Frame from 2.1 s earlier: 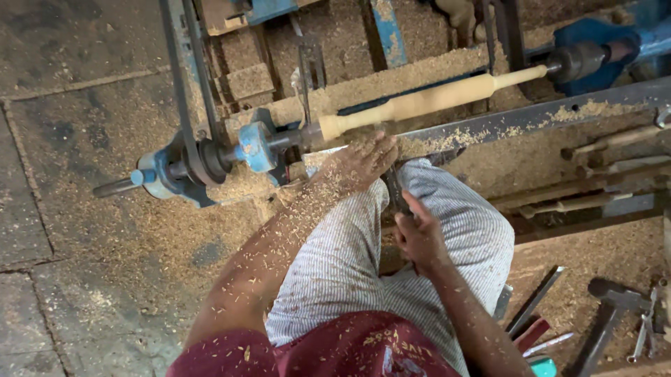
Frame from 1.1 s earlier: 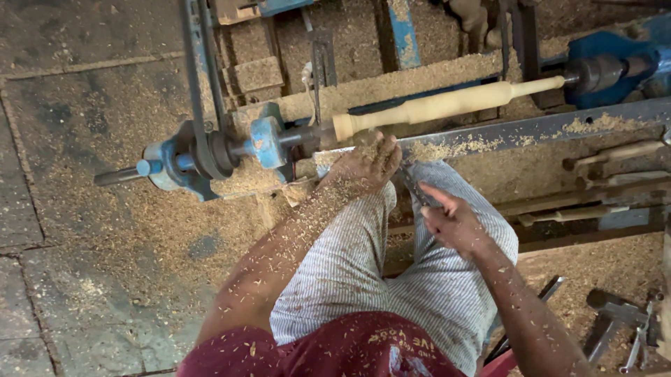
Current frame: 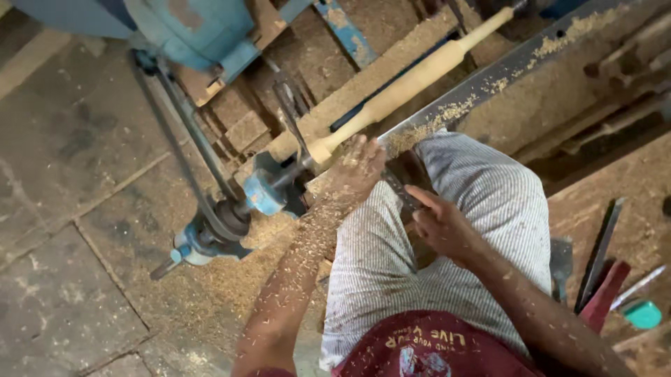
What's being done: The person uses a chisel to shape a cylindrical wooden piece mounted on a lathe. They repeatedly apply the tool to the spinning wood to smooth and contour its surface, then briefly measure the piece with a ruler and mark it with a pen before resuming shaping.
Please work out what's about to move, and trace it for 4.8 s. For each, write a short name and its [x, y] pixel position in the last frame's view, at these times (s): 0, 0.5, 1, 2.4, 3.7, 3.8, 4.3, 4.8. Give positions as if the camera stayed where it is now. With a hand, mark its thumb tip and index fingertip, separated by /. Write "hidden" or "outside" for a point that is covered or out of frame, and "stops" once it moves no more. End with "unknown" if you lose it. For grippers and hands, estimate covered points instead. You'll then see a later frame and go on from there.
wide dark steel turning chisel: [404, 196] [392, 202] [393, 193] [400, 193] [402, 189] [405, 190] [413, 178] [418, 171]
left hand: [375, 159]/[383, 145] [375, 174]/[389, 147] [375, 167]/[391, 143] [381, 161]/[389, 138] [391, 159]/[397, 133] [390, 158]/[396, 134] stops
right hand: [417, 217]/[409, 188] [392, 228]/[400, 203] [398, 221]/[406, 195] [402, 215]/[406, 190] [404, 212]/[410, 185] [408, 212]/[415, 184] [424, 202]/[420, 172] [432, 196]/[425, 169]

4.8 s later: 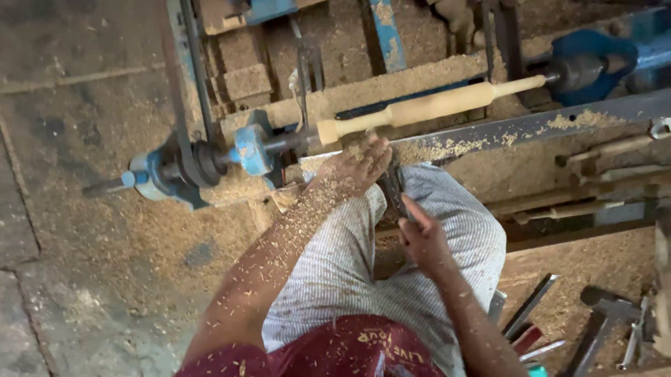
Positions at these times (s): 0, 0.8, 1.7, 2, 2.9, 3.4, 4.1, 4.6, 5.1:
left hand: [372, 171]/[385, 150] [335, 149]/[365, 132] [335, 154]/[359, 133] [346, 143]/[377, 128] [355, 158]/[374, 138] [374, 169]/[395, 148] [342, 151]/[364, 130] [349, 152]/[377, 136] [372, 183]/[381, 156]
right hand: [402, 223]/[403, 195] [403, 223]/[407, 194] [401, 223]/[405, 199] [387, 219]/[395, 194] [414, 221]/[411, 196] [391, 224]/[398, 200] [395, 221]/[395, 196] [394, 221]/[397, 194] [415, 217]/[410, 189]

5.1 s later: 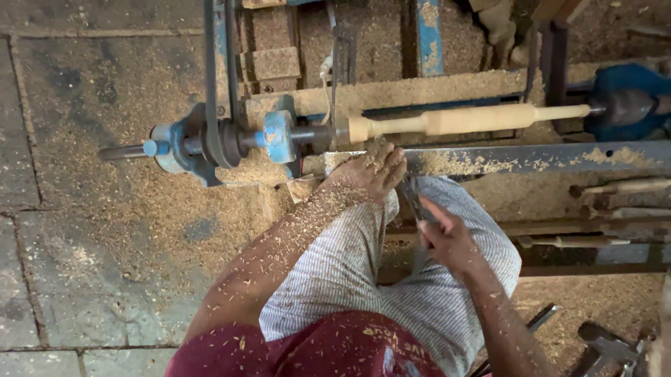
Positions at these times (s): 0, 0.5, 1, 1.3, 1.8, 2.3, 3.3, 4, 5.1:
wide dark steel turning chisel: [412, 199] [425, 207] [463, 312] hidden hidden hidden hidden hidden hidden
narrow steel chisel with pointed tang: [533, 326] [533, 326] [533, 326] [508, 336] [549, 320] [352, 219] [349, 209] [352, 208] [345, 213]
left hand: [382, 184]/[397, 160] [386, 178]/[404, 158] [441, 287]/[448, 256] [432, 305]/[428, 294] [343, 215]/[342, 189] [341, 189]/[361, 175] [344, 185]/[356, 169] stops
right hand: [421, 227]/[420, 197] [436, 229]/[436, 203] [457, 331]/[473, 322] [447, 349]/[460, 348] [522, 319]/[509, 321] [353, 233]/[358, 208] [350, 230]/[360, 204] [356, 226]/[364, 202] [347, 231]/[357, 206]

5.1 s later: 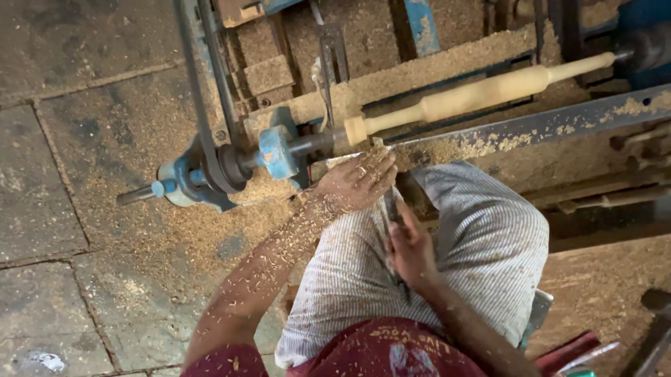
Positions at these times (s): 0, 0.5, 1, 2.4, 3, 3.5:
narrow steel chisel with pointed tang: [393, 213] [393, 214] [407, 197] [393, 214] [391, 222] [382, 219]
left hand: [382, 177]/[394, 162] [378, 180]/[391, 162] [378, 175]/[397, 161] [369, 182]/[384, 166] [373, 190]/[391, 171] [378, 182]/[391, 165]
right hand: [395, 226]/[400, 199] [388, 223]/[398, 196] [411, 212]/[409, 186] [390, 224]/[392, 194] [382, 224]/[386, 206] [382, 220]/[390, 194]

